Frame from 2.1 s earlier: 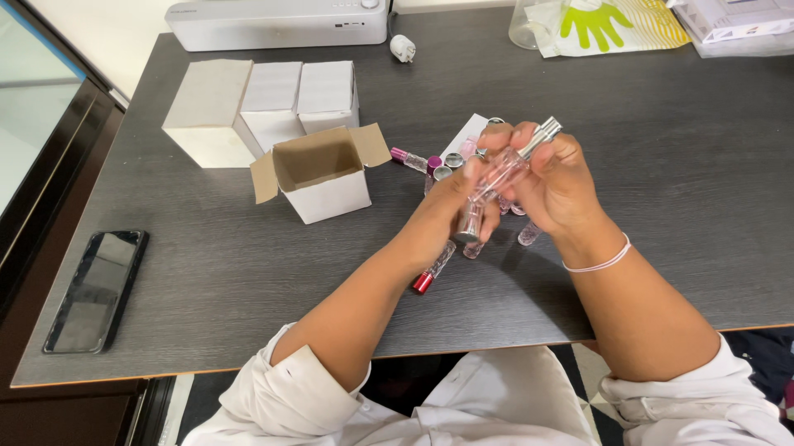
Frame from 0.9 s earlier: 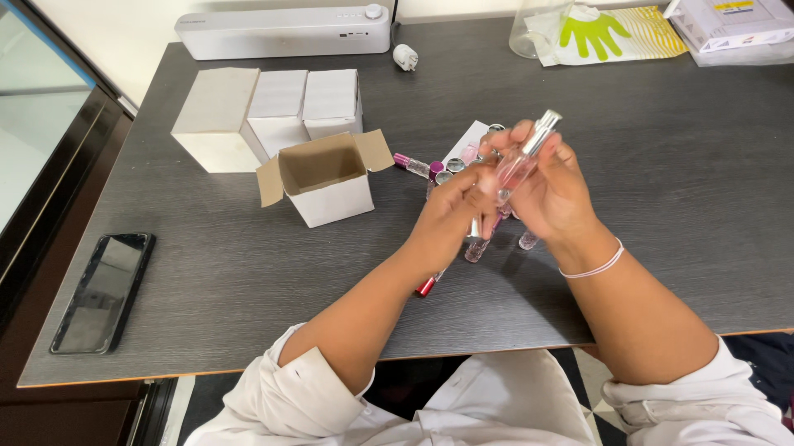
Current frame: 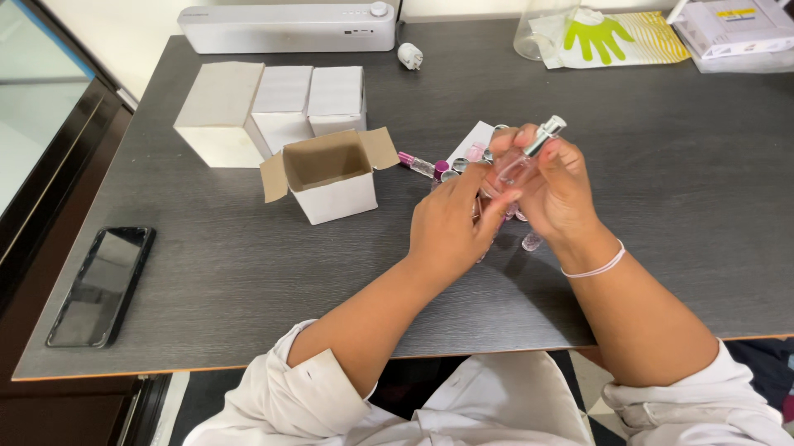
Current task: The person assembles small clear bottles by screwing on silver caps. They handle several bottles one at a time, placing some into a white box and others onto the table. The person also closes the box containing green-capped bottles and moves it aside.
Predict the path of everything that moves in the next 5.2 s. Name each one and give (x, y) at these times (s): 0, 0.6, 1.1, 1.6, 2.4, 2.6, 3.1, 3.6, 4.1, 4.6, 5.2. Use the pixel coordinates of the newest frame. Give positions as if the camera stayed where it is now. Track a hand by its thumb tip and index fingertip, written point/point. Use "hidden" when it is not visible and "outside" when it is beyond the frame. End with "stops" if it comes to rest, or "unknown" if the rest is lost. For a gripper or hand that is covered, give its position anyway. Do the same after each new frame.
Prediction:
clear glass bottle with silver sprayer: (524, 156) (522, 148) (514, 149) (515, 159) (507, 162) (510, 162) (504, 167) (512, 165) stops
silver bottle cap: (476, 211) (470, 221) (467, 218) (464, 214) (463, 201) (466, 204) (457, 220) (463, 199) (458, 221) (465, 222) (456, 196)
left hand: (516, 198)/(493, 178) (485, 160)/(503, 202) (497, 173)/(501, 195) (466, 148)/(498, 205) (500, 185)/(485, 187) (500, 189)/(480, 188) (471, 154)/(472, 217) (501, 180)/(488, 209) (479, 161)/(483, 213) (491, 162)/(479, 214) (490, 172)/(486, 210)
right hand: (551, 144)/(516, 145) (560, 135)/(517, 132) (542, 131)/(513, 136) (550, 138)/(519, 143) (538, 145)/(509, 150) (543, 149)/(512, 156) (531, 155)/(500, 154) (536, 157)/(508, 155) (529, 150)/(506, 149) (534, 154)/(515, 152) (537, 150)/(515, 152)

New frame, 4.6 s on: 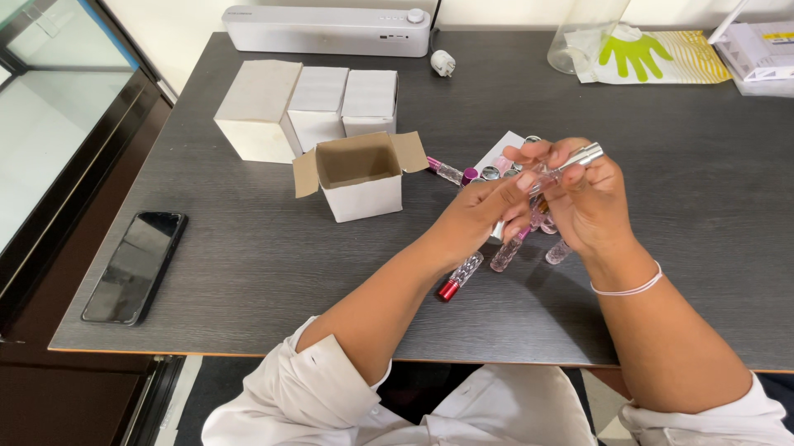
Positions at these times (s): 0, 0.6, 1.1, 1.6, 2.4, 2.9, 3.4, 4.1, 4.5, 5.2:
clear glass bottle with silver sprayer: (555, 172) (551, 173) (555, 172) (546, 177) (551, 173) (545, 177) (542, 174) (526, 173) (535, 172) (472, 143)
silver bottle cap: (499, 229) (492, 203) (502, 230) (500, 214) (498, 230) (498, 215) (494, 232) (483, 222) (488, 199) (467, 206)
left hand: (530, 172)/(513, 222) (529, 181)/(520, 219) (528, 173)/(528, 222) (548, 204)/(524, 191) (537, 172)/(532, 235) (548, 210)/(527, 209) (526, 170)/(531, 213) (505, 155)/(495, 206) (529, 191)/(504, 204) (457, 154)/(473, 186)
right hand: (574, 167)/(552, 164) (576, 163)/(552, 164) (578, 163)/(557, 164) (578, 163)/(554, 160) (569, 160)/(549, 165) (571, 160)/(551, 163) (572, 156)/(548, 153) (544, 162)/(515, 154) (557, 163)/(528, 162) (556, 153)/(528, 154)

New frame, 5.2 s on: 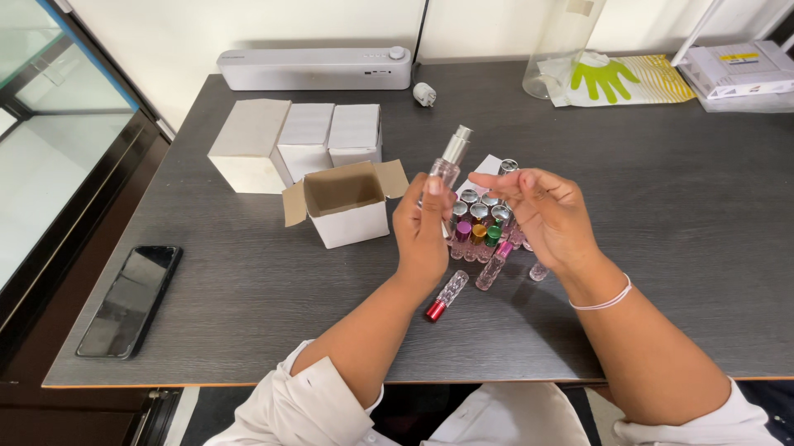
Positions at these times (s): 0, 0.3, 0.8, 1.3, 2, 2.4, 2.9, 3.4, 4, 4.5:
clear glass bottle with silver sprayer: (445, 170) (467, 182) (473, 185) (501, 187) (503, 198) (506, 187) (509, 184) (507, 188) (515, 187) (517, 194)
silver bottle cap: (444, 228) (449, 232) (457, 238) (465, 245) (463, 238) (462, 234) (469, 235) (460, 224) (470, 241) (473, 230)
left hand: (431, 181)/(449, 209) (454, 191)/(463, 222) (461, 193)/(467, 226) (480, 183)/(480, 230) (511, 216)/(472, 216) (476, 179)/(482, 230) (479, 178)/(488, 222) (505, 212)/(482, 202) (481, 187)/(494, 228) (506, 220)/(491, 201)
right hand: (524, 176)/(499, 178) (522, 177)/(504, 181) (502, 199)/(499, 180) (511, 185)/(500, 173) (520, 185)/(507, 182) (520, 185)/(509, 173) (515, 184)/(509, 171) (521, 183)/(513, 177) (526, 180)/(517, 174) (546, 180)/(518, 182)

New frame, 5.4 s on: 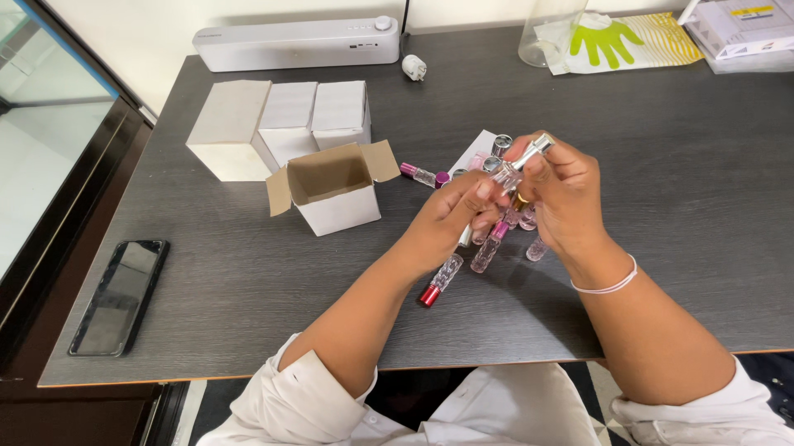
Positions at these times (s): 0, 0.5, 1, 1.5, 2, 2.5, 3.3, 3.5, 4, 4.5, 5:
clear glass bottle with silver sprayer: (510, 172) (507, 171) (491, 163) (511, 167) (503, 172) (515, 178) (512, 176) (518, 176) (512, 173) (518, 175) (514, 180)
silver bottle cap: (465, 234) (455, 215) (442, 226) (466, 230) (453, 223) (468, 236) (459, 235) (460, 234) (461, 212) (459, 225) (468, 231)
left hand: (487, 182)/(509, 202) (497, 199)/(486, 191) (450, 152)/(453, 211) (481, 175)/(503, 196) (459, 166)/(489, 206) (487, 186)/(507, 217) (463, 161)/(499, 218) (479, 171)/(498, 220) (501, 195)/(494, 189) (456, 163)/(483, 187) (478, 170)/(497, 221)
right hand: (533, 156)/(512, 158) (537, 150)/(509, 152) (510, 154)/(498, 145) (525, 155)/(513, 152) (524, 154)/(509, 157) (536, 167)/(516, 164) (544, 167)/(516, 162) (539, 172)/(518, 167) (540, 167)/(518, 163) (549, 163)/(524, 156) (538, 166)/(512, 166)

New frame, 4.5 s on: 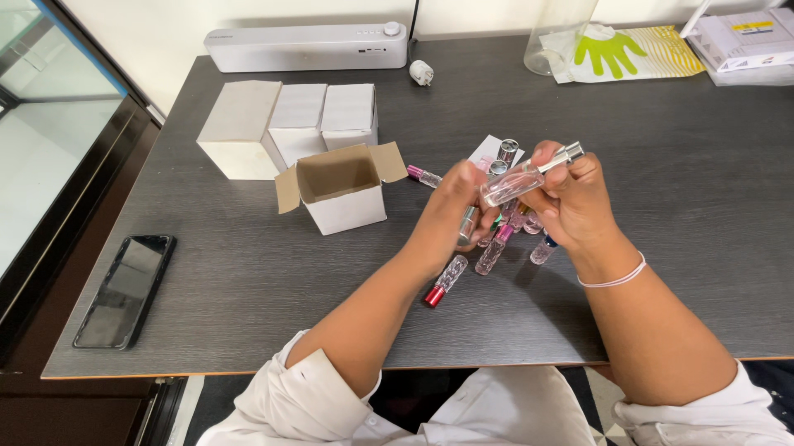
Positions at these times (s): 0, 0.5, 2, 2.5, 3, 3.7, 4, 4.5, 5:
clear glass bottle with silver sprayer: (526, 177) (522, 182) (520, 171) (514, 167) (541, 159) (488, 217) (487, 216) (487, 217) (484, 223)
silver bottle cap: (468, 225) (477, 231) (471, 220) (463, 208) (449, 196) (435, 205) (434, 204) (432, 204) (440, 208)
left hand: (467, 164)/(492, 188) (488, 172)/(505, 222) (486, 166)/(504, 195) (498, 190)/(476, 183) (463, 169)/(473, 167) (456, 200)/(452, 169) (450, 207)/(454, 175) (441, 218)/(453, 175) (433, 238)/(458, 173)
right hand: (557, 166)/(532, 160) (546, 169)/(520, 169) (539, 163)/(517, 160) (544, 162)/(517, 149) (546, 157)/(541, 138) (477, 213)/(469, 204) (472, 219)/(473, 223) (475, 224)/(468, 221) (468, 231)/(465, 231)

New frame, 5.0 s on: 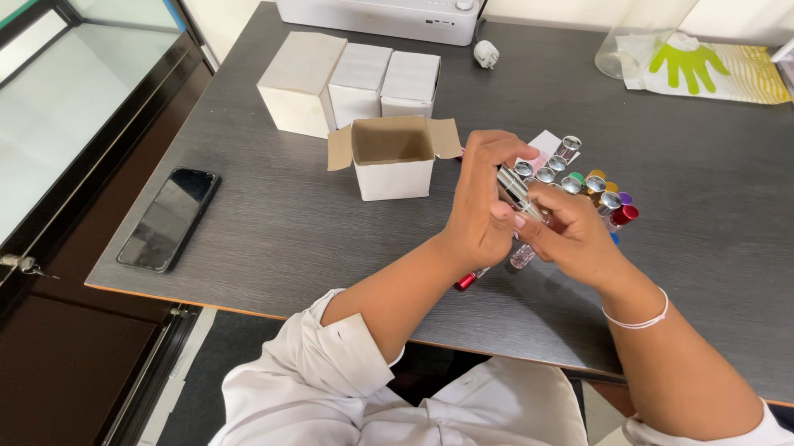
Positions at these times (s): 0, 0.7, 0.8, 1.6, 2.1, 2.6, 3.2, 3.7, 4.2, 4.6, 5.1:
clear glass bottle with silver sprayer: (537, 213) (581, 176) (567, 187) (564, 202) (563, 198) (562, 201) (570, 202) (493, 218) (359, 128) (371, 125) (365, 126)
silver bottle cap: (511, 185) (542, 143) (533, 136) (554, 176) (564, 172) (558, 176) (604, 207) (527, 228) hidden hidden hidden
left hand: (502, 212)/(534, 154) (549, 159)/(536, 128) (531, 147)/(516, 115) (558, 185)/(549, 174) (562, 185)/(550, 177) (561, 194)/(552, 185) (525, 236)/(529, 160) (466, 208)/(481, 188) (368, 131)/(359, 98) (372, 131)/(371, 126) (368, 134)/(373, 121)
right hand: (519, 218)/(515, 218) (575, 157)/(555, 168) (556, 168)/(539, 178) (589, 166)/(534, 210) (599, 169)/(549, 223) (585, 168)/(535, 201) (562, 214)/(578, 187) (494, 229)/(498, 208) (495, 212)/(503, 180) (494, 222)/(488, 208) (478, 224)/(471, 217)

